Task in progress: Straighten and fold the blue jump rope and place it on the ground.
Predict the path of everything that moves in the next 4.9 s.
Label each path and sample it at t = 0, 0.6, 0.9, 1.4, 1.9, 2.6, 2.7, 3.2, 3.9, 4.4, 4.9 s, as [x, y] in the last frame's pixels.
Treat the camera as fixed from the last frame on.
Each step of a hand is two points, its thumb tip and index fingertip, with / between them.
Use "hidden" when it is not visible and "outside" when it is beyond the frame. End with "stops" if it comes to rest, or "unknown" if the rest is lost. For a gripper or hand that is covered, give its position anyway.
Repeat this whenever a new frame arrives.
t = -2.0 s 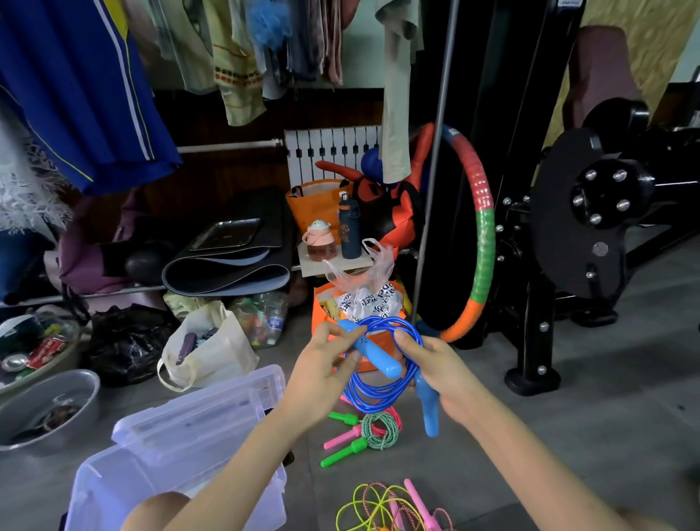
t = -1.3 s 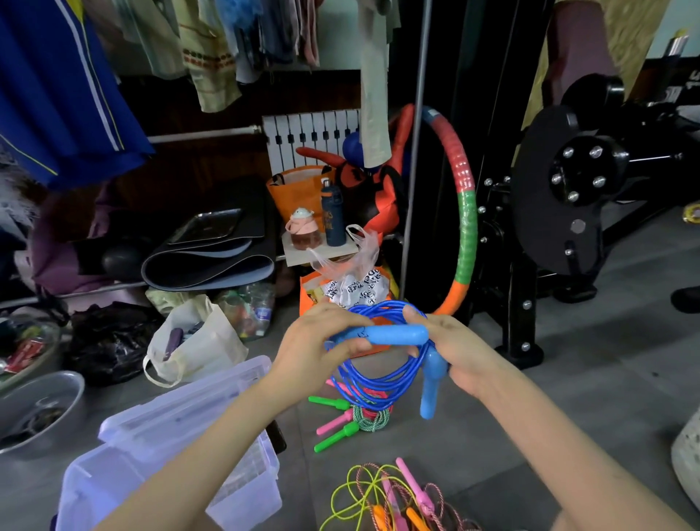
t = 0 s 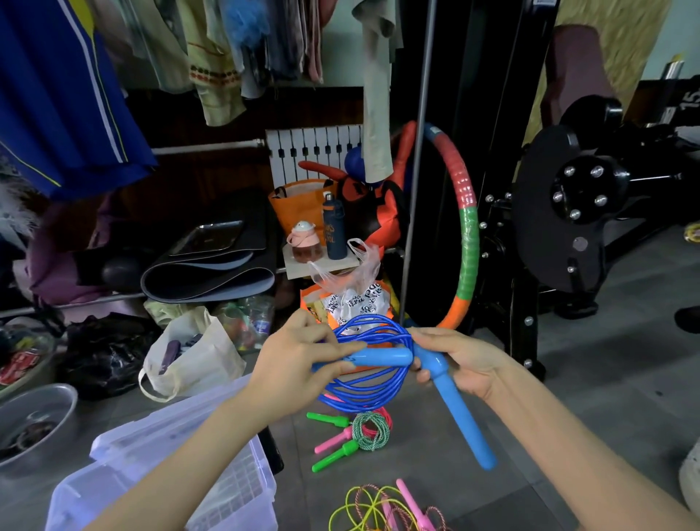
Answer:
blue jump rope: [372, 362] [367, 360] [368, 361] [366, 372] [364, 383] [370, 362] [372, 360] [369, 357] [378, 350] [383, 349] [381, 360]
left hand: [357, 358]/[364, 340] [346, 358]/[350, 348] [354, 374]/[355, 362] [369, 372]/[353, 372] [357, 360]/[338, 347] [345, 367]/[359, 352] [358, 368]/[360, 354] [349, 363]/[347, 361] [338, 331]/[346, 359] [381, 364]/[359, 367] [361, 360]/[344, 361]
right hand: [404, 345]/[388, 348] [388, 358]/[380, 345] [384, 353]/[382, 341] [395, 348]/[388, 342] [372, 367]/[381, 360] [386, 338]/[393, 343] [390, 338]/[397, 340] [393, 326]/[389, 333] [403, 328]/[402, 331] [403, 319]/[402, 311] [401, 333]/[399, 325]

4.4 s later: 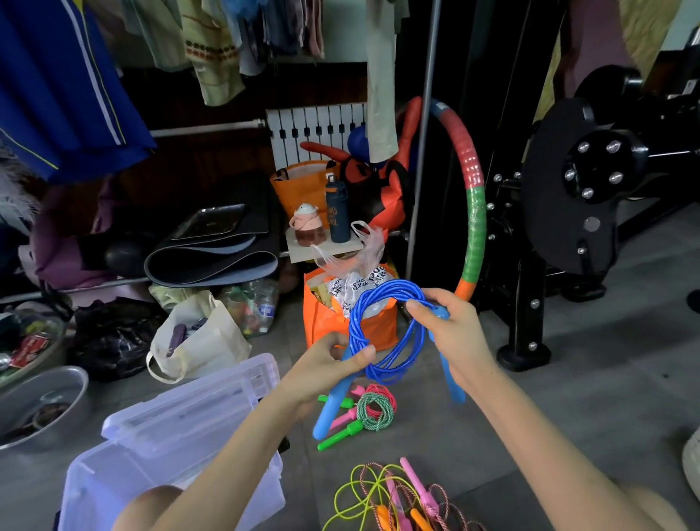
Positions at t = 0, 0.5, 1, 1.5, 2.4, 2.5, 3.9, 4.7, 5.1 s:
blue jump rope: [387, 332] [385, 343] [382, 332] [373, 349] [377, 345] [379, 341] [395, 325] [393, 347] [373, 371]
left hand: [384, 347]/[363, 350] [365, 343]/[347, 344] [348, 354]/[358, 359] [366, 293]/[357, 320] [364, 275]/[368, 303] [342, 280]/[365, 310] [395, 363]/[389, 339] [379, 375]/[372, 382] [346, 400]/[342, 404]
right hand: [408, 301]/[406, 293] [405, 315]/[403, 307] [410, 292]/[408, 282] [375, 314]/[370, 291] [388, 299]/[385, 319] [396, 291]/[392, 310] [448, 273]/[439, 299] [425, 301]/[440, 310] [399, 339]/[412, 350]

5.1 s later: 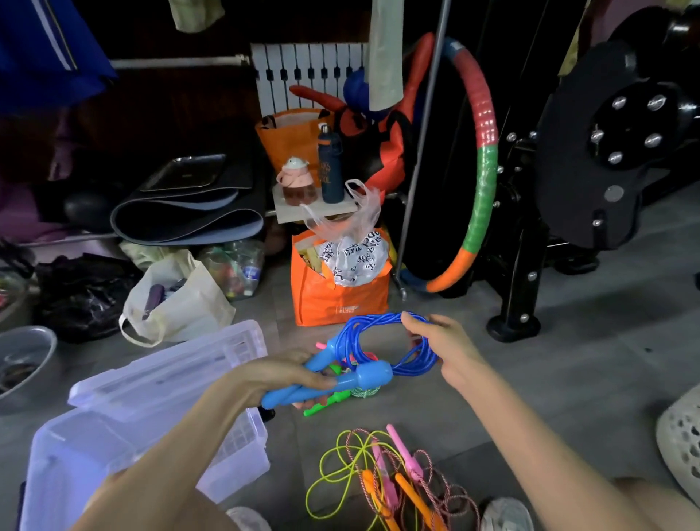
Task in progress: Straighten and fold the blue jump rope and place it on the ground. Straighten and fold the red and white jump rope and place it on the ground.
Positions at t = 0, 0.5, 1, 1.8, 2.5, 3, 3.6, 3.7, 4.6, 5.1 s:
blue jump rope: [372, 353] [354, 358] [350, 370] [357, 380] stops
red and white jump rope with pink handles: [413, 478] [413, 478] [413, 478] [407, 471] [427, 395] [461, 250] [433, 84] [435, 67] [354, 196] [317, 298]
left hand: [340, 385]/[335, 387] [324, 376]/[322, 373] [322, 392]/[316, 389] [315, 410]/[309, 402] [371, 372]/[373, 348] [316, 312]/[317, 299] [364, 313]/[365, 312] [368, 297]/[371, 299] [263, 171]/[281, 135] [295, 219]/[320, 205]
right hand: [400, 316]/[414, 328] [384, 365]/[384, 364] [376, 374]/[379, 370] [404, 470]/[417, 472] [433, 407]/[432, 398] [503, 241]/[489, 250] outside/[469, 40] outside/[472, 23] [469, 237]/[457, 229] [361, 264]/[358, 273]

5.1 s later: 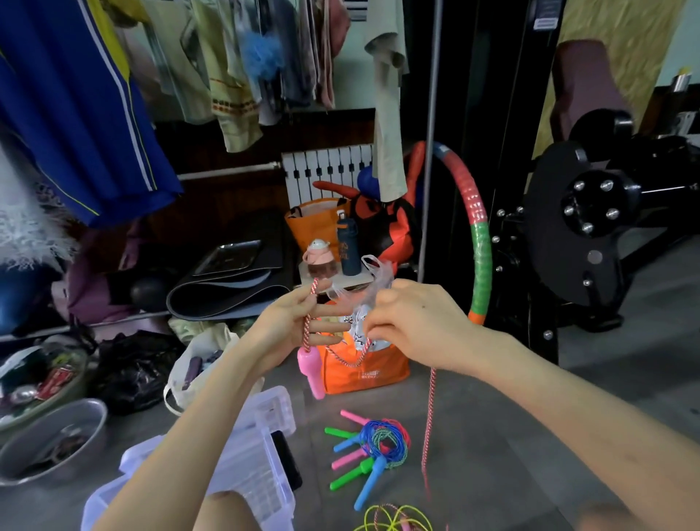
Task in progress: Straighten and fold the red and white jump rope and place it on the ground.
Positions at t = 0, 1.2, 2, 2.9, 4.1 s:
red and white jump rope with pink handles: [334, 353] [363, 340] [324, 323] [365, 397] [326, 400]
left hand: [318, 296]/[336, 285] [365, 311]/[392, 311] [325, 295]/[334, 265] [376, 380]/[382, 392] [312, 380]/[315, 390]
right hand: [365, 327]/[364, 335] [400, 248]/[400, 250] [383, 373]/[385, 366] [405, 351]/[379, 345] [391, 382]/[392, 385]

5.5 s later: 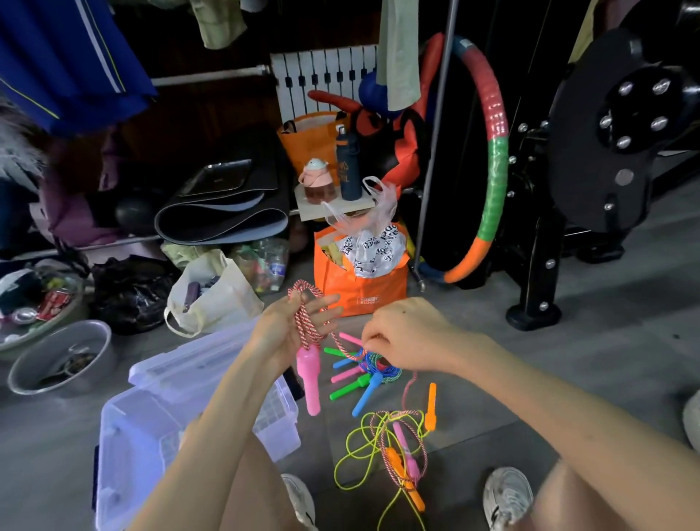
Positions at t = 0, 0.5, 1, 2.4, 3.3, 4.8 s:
red and white jump rope with pink handles: [311, 325] [351, 328] [362, 323] [366, 335] [312, 310] [360, 354]
left hand: [299, 291]/[317, 296] [348, 310]/[361, 318] [351, 300]/[377, 306] [345, 299]/[341, 327] [286, 277]/[288, 291] [350, 308]/[348, 339]
right hand: [363, 332]/[358, 341] [349, 275]/[342, 282] [346, 266]/[360, 293] [387, 298]/[394, 322] [414, 241]/[414, 250] [383, 316]/[378, 305]

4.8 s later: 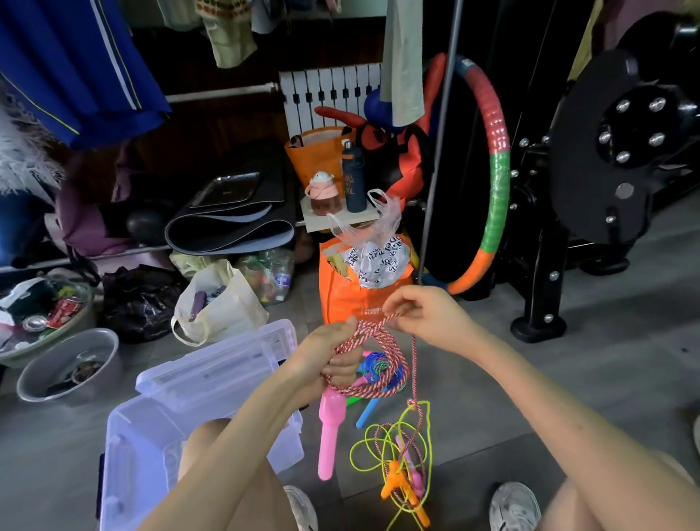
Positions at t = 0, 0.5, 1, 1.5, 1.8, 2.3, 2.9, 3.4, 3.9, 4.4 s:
red and white jump rope with pink handles: [365, 361] [375, 364] [360, 331] [308, 317] [316, 319] [327, 321] [313, 317] [354, 337] [369, 353] [310, 311]
left hand: [356, 316]/[354, 346] [366, 319]/[369, 353] [336, 287]/[337, 309] [290, 287]/[294, 303] [299, 288]/[301, 308] [313, 283]/[317, 304] [306, 283]/[313, 307] [342, 297]/[357, 325] [363, 308]/[359, 336] [291, 277]/[303, 289]
right hand: [388, 325]/[383, 313] [374, 329]/[376, 336] [386, 362]/[383, 356] [404, 329]/[415, 352] [438, 188]/[428, 222] [421, 231]/[414, 229] [391, 398]/[394, 386] [351, 303]/[347, 313] [379, 274]/[408, 278] [440, 344]/[453, 364]

